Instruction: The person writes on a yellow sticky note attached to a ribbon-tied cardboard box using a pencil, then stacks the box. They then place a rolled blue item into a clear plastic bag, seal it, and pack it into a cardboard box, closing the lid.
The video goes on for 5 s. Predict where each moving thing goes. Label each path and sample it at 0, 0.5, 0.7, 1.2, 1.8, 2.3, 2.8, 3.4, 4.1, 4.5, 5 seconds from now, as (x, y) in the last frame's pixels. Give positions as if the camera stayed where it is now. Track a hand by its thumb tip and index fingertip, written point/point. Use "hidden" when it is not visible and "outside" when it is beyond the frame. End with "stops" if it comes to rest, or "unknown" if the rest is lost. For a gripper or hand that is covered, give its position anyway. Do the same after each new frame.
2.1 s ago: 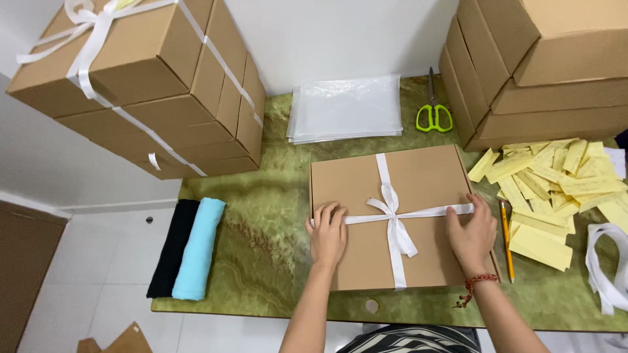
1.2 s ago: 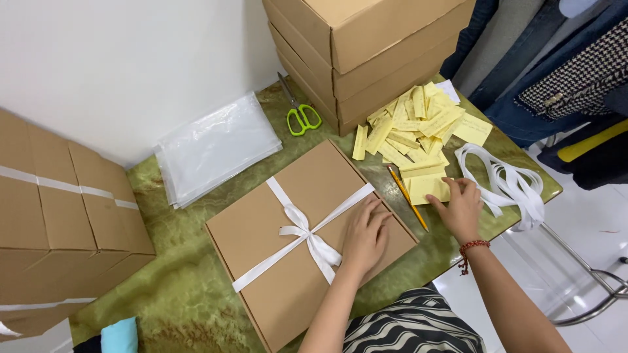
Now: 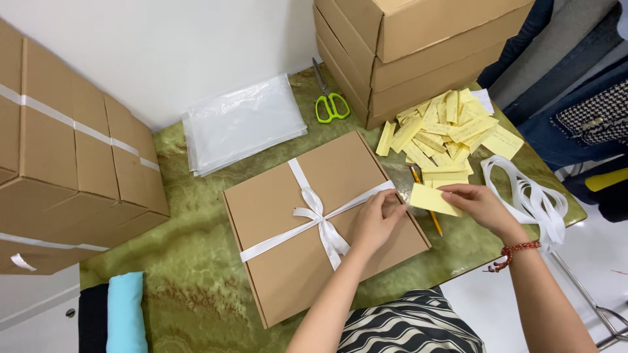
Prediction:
yellow sticky note: (435, 200) (379, 209) (363, 216) (363, 220) (373, 220) (369, 221) (360, 221) (356, 216) (362, 215) stops
yellow pencil: (429, 207) (429, 207) (422, 195) (425, 185) (434, 176) (433, 172) (405, 211) (389, 216) (385, 211) (385, 212) (385, 206)
left hand: (405, 206)/(397, 193) (364, 211)/(363, 204) (349, 219)/(347, 214) (349, 225)/(347, 220) (355, 228)/(353, 218) (346, 239)/(332, 218) (354, 235)/(324, 211) stops
right hand: (443, 197)/(437, 194) (430, 200)/(435, 206) (431, 223)/(438, 225) (431, 198)/(429, 204) (430, 197)/(426, 191) (409, 189)/(410, 186) (361, 222)/(363, 217) (352, 222)/(350, 221) stops

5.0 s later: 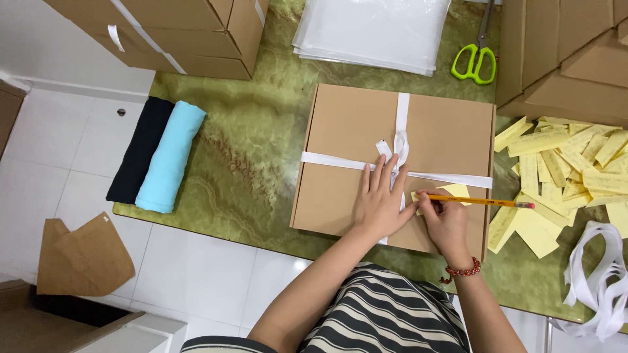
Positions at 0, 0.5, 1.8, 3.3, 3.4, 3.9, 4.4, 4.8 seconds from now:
yellow pencil: (476, 201) (485, 203) (479, 199) (488, 198) (497, 198) (488, 200) stops
left hand: (417, 206)/(405, 167) (419, 205)/(405, 168) (419, 206)/(406, 167) (419, 205)/(408, 168) (418, 204)/(410, 168) (419, 204)/(415, 187) stops
right hand: (423, 197)/(418, 195) (431, 193)/(425, 190) (426, 197)/(424, 194) (434, 196)/(429, 194) (441, 194)/(436, 192) stops

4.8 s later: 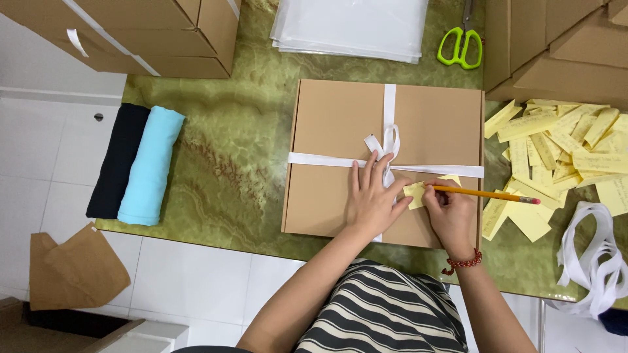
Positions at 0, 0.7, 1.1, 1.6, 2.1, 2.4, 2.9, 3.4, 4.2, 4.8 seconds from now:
yellow pencil: (483, 193) (483, 194) (484, 190) (485, 191) (488, 191) (488, 192) (490, 193) (504, 187) (493, 195) (495, 195)
right hand: (429, 187)/(427, 185) (432, 188)/(429, 186) (433, 188)/(431, 186) (435, 190)/(432, 189) (436, 187)/(433, 185) (437, 185)/(434, 184) (437, 184)/(434, 181) (445, 185)/(441, 182) stops

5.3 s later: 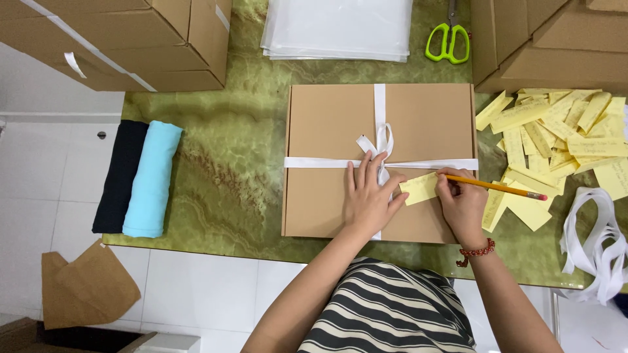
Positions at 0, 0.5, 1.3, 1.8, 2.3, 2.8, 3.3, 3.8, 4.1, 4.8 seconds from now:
yellow pencil: (493, 186) (501, 183) (502, 180) (502, 183) (530, 191) (464, 188) (461, 189) (465, 188) (467, 182) (528, 183)
right hand: (443, 175)/(439, 173) (447, 177)/(443, 174) (450, 176)/(446, 175) (451, 177)/(447, 174) (469, 168)/(465, 163) (412, 190)/(409, 187) (412, 189)/(408, 187) (414, 190)/(411, 187) (417, 189)/(413, 187) (461, 171)/(459, 165)

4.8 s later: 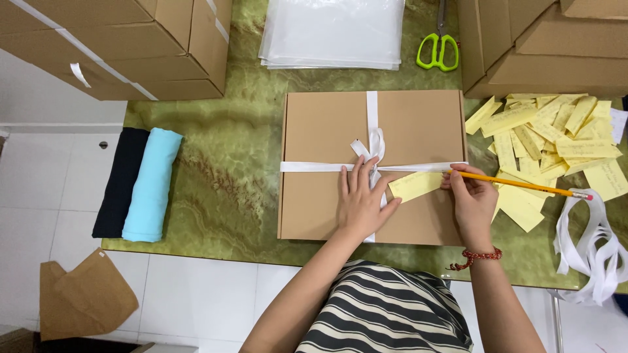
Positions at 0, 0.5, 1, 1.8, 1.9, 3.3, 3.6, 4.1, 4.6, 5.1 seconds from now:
yellow pencil: (517, 183) (512, 189) (461, 189) (458, 190) (457, 191) (463, 189) (466, 190) (476, 183) stops
right hand: (453, 173)/(451, 167) (448, 177)/(448, 171) (410, 194)/(407, 193) (410, 193)/(407, 191) (410, 193)/(407, 191) (416, 191)/(413, 190) (418, 190)/(415, 189) (422, 188)/(417, 187) (423, 190)/(421, 187) (426, 188)/(424, 186)

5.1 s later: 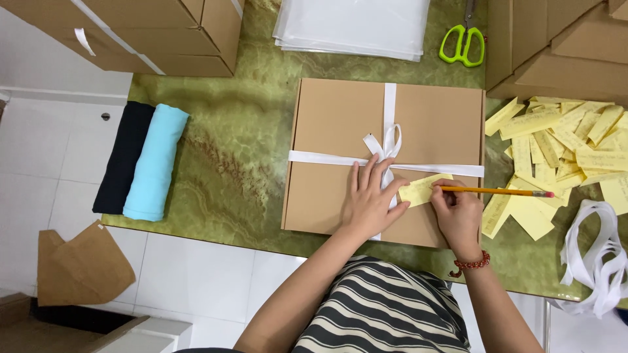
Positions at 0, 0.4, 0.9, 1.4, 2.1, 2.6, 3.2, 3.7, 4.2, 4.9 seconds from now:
yellow sticky note: (425, 189) (424, 189) (426, 189) (424, 190) (424, 189) (426, 190) (429, 192) (426, 191) (446, 170) (425, 126)
yellow pencil: (493, 191) (494, 192) (507, 191) (499, 192) (503, 193) (530, 194) (552, 226) (568, 238) stops
left hand: (407, 204)/(405, 183) (407, 204)/(404, 183) (406, 204)/(405, 183) (408, 204)/(405, 184) (407, 204)/(405, 184) (406, 205)/(400, 179) (404, 202)/(398, 186) (405, 206)/(401, 185) (404, 198)/(394, 178) (391, 117)/(382, 109)
right hand: (437, 189)/(435, 187) (438, 187)/(436, 184) (448, 184)/(443, 181) (444, 184)/(441, 181) (447, 187)/(444, 184) (457, 182)/(453, 179) (515, 229)/(509, 256) (459, 184)/(461, 173) (471, 168)/(477, 158) (447, 119)/(453, 111)

